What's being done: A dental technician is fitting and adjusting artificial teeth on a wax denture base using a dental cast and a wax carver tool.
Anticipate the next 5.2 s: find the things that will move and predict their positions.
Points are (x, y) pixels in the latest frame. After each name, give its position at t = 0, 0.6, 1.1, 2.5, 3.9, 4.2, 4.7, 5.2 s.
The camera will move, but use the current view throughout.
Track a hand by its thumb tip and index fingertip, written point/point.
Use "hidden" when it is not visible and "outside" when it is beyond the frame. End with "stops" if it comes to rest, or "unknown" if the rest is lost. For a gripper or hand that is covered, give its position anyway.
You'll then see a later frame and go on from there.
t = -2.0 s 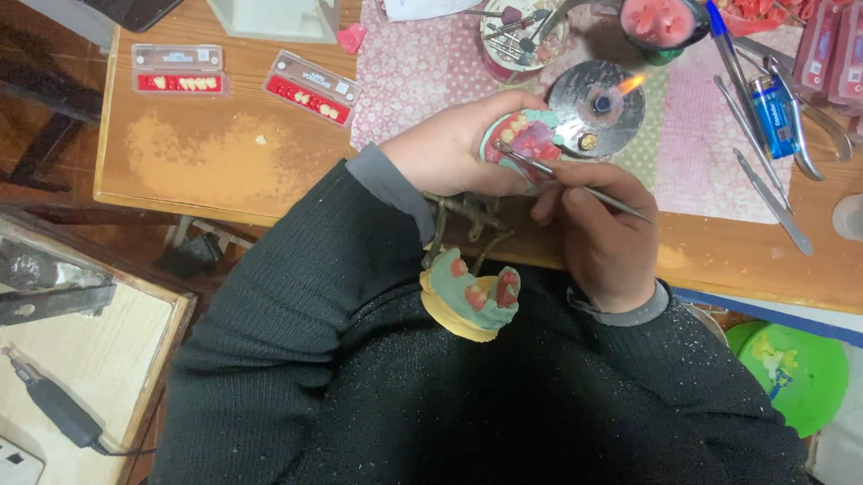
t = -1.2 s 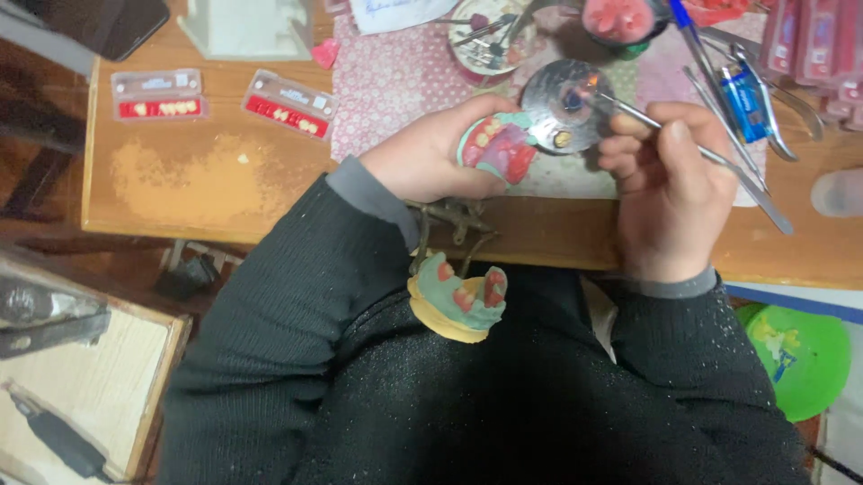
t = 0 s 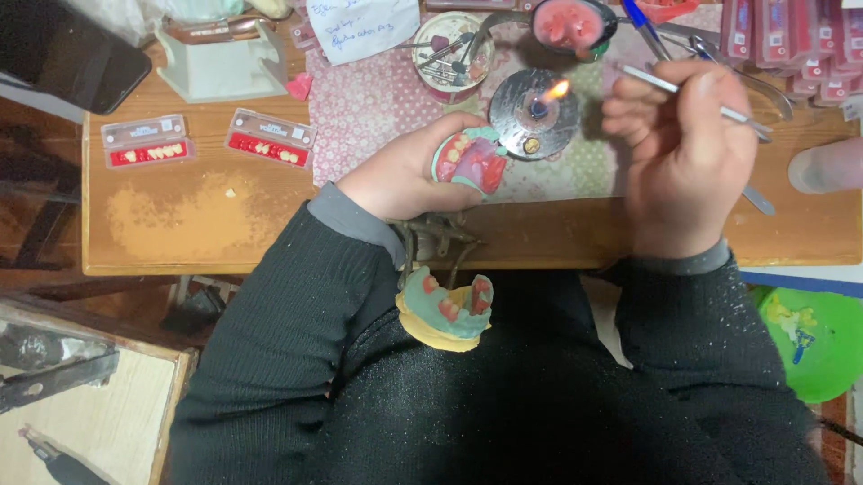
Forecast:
dental casts with wax denture on a brass articulator: (448, 232) (446, 234) (444, 232) (447, 235) (198, 317) (204, 312) (177, 318) (168, 324)
metal wax carver: (685, 96) (678, 98) (516, 199) (633, 151) (613, 164) stops
left hand: (475, 206)/(492, 133) (472, 206)/(490, 132) (474, 204)/(490, 137) (473, 209)/(484, 132) (193, 275)/(176, 209) (196, 271)/(174, 205) (162, 275)/(129, 206) (161, 284)/(123, 216)
right hand: (708, 77)/(664, 78) (689, 93)/(660, 85) (540, 196)/(507, 183) (626, 161)/(625, 156) (538, 271)/(601, 193) (784, 289)/(808, 315) (325, 245)/(324, 234) (242, 208)/(249, 200)

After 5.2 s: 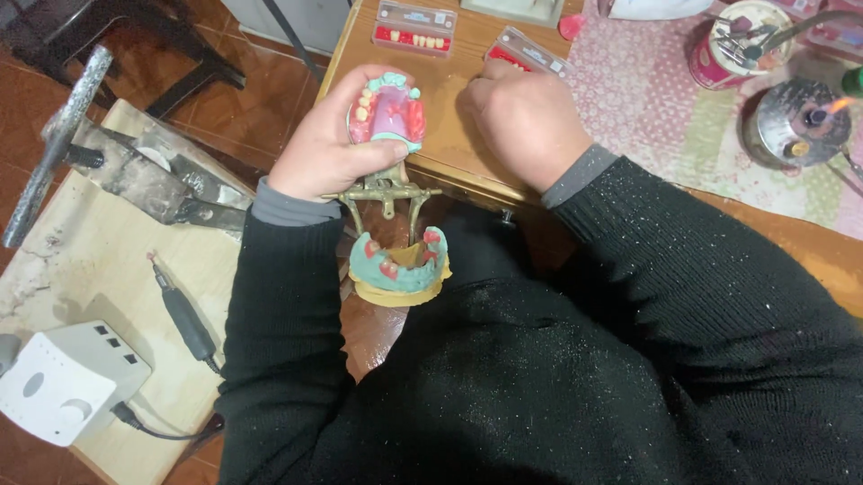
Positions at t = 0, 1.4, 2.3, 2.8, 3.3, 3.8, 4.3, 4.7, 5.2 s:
dental casts with wax denture on a brass articulator: (388, 191) (566, 218) (616, 228) (619, 230) (619, 230) (623, 229) (623, 228) (634, 226) (701, 163)
small artificial tooth: hidden (721, 170) (698, 178) (696, 185) (697, 185) (698, 183) (693, 181) (688, 179) hidden
left hand: (405, 152)/(403, 81) (608, 198)/(654, 133) (668, 223)/(712, 194) (667, 222)/(709, 191) (668, 219)/(701, 187) (669, 216)/(696, 190) (666, 215)/(710, 191) (681, 216)/(728, 186) (740, 131)/(778, 30)
right hand: (475, 118)/(484, 113) (727, 176)/(738, 164) (695, 190)/(711, 173) (694, 197)/(704, 182) (693, 196)/(704, 179) (697, 191)/(701, 176) (703, 188)/(699, 174) (706, 197)/(721, 160) (653, 261)/(822, 173)

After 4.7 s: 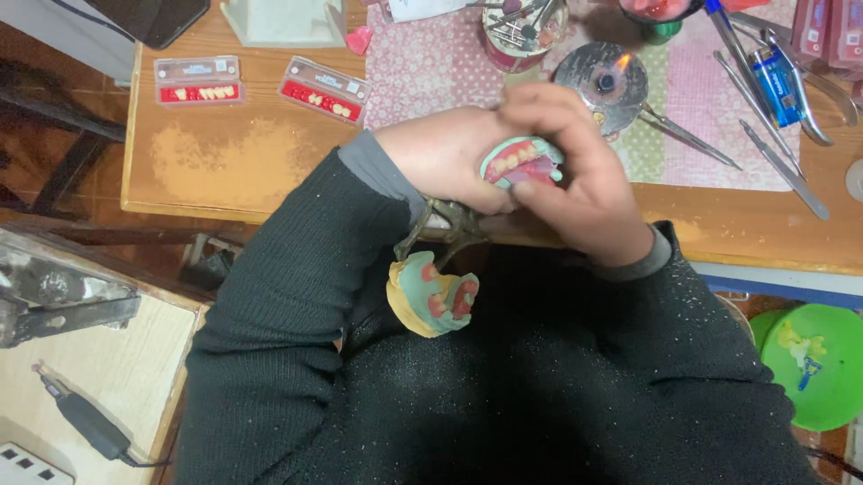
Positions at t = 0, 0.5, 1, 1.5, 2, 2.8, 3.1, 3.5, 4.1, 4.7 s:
dental casts with wax denture on a brass articulator: (465, 226) (483, 158) (519, 201) (521, 215) (541, 196) (539, 190) stops
left hand: (503, 206)/(543, 162) (505, 117)/(494, 6) (525, 178)/(573, 87) (527, 168)/(575, 142) (482, 184)/(549, 117) (505, 181)/(544, 118) (500, 186)/(546, 122) (508, 193)/(546, 123) (503, 192)/(548, 122) (507, 228)/(563, 117)
right hand: (517, 183)/(513, 143) (494, 256)/(577, 148) (501, 302)/(613, 112) (498, 265)/(527, 151) (520, 256)/(581, 143) (522, 255)/(582, 153) (515, 248)/(588, 148) (517, 257)/(591, 147) (509, 244)/(591, 146) (522, 236)/(611, 115)

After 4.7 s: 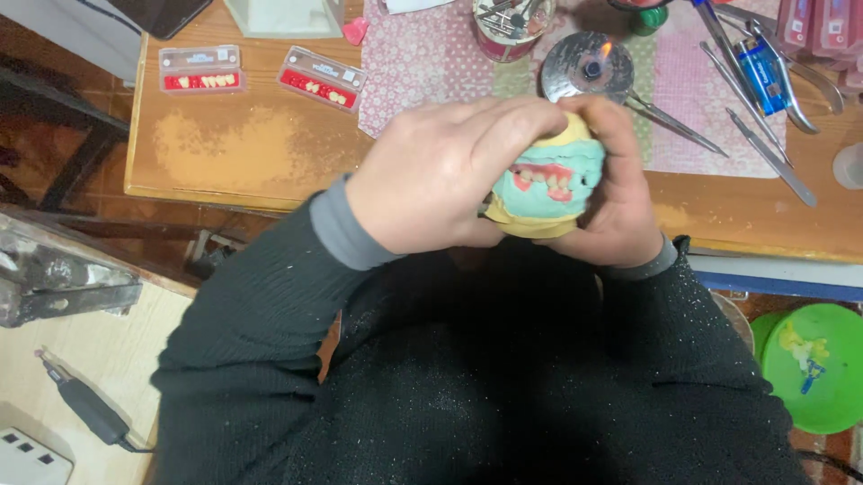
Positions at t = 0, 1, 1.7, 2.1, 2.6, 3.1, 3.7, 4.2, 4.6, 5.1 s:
dental casts with wax denture on a brass articulator: (546, 176) (485, 128) (514, 122) (522, 100) (511, 91) stops
metal wax carver: (676, 124) (676, 124) (703, 132) (699, 87) (697, 97) (696, 100) stops
left hand: (511, 218)/(564, 106) (500, 185)/(441, 76) (510, 184)/(513, 71) (519, 172)/(514, 66) (515, 169)/(508, 60) (513, 163)/(508, 58) (512, 161)/(511, 60) stops
right hand: (527, 230)/(613, 108) (486, 229)/(549, 119) (706, 139)/(722, 115) (712, 74)/(698, 62) (721, 78)/(692, 84) (716, 88)/(693, 85) (714, 90)/(690, 88) stops

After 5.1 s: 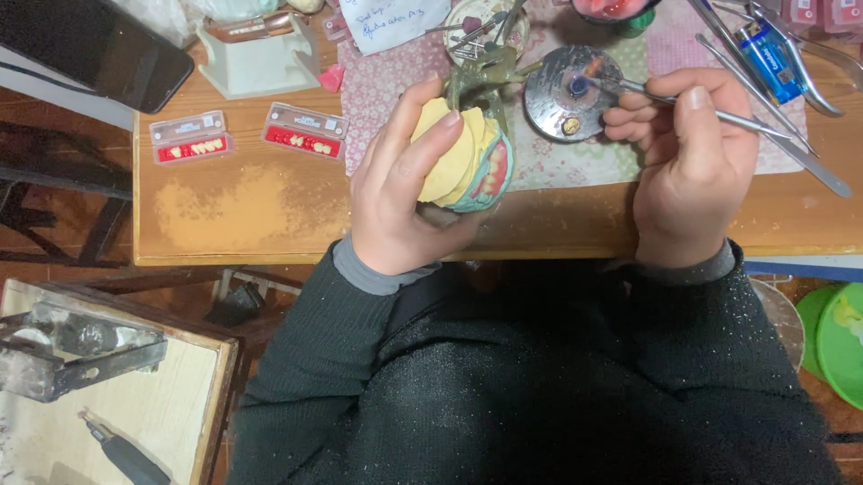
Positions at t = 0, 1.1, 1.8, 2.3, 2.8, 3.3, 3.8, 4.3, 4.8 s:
metal wax carver: (688, 105) (609, 198) (592, 204) (600, 198) (600, 197) (749, 31) (729, 45) (729, 40) (678, 112)
right hand: (700, 94)/(665, 94) (564, 182)/(591, 181) (538, 190)/(568, 194) (548, 186)/(579, 189) (550, 183)/(580, 186) (743, 11)/(719, 3) (722, 24)/(695, 14) (736, 17)/(702, 11) (685, 103)/(654, 101)

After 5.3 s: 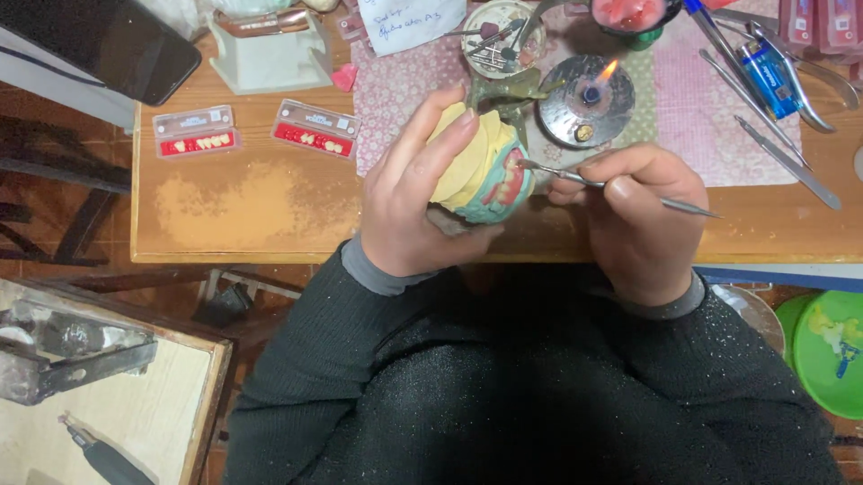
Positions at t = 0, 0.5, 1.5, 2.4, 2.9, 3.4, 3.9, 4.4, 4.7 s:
metal wax carver: (618, 189) (626, 196) (621, 197) (611, 206) (751, 57) (732, 49) (727, 51) (720, 63) (699, 91)
right hand: (619, 182)/(597, 180) (609, 188)/(594, 185) (594, 195)/(580, 182) (590, 203)/(581, 191) (750, 43)/(718, 38) (756, 34)/(698, 37) (757, 30)/(701, 30) (761, 40)/(700, 48) (725, 77)/(673, 82)

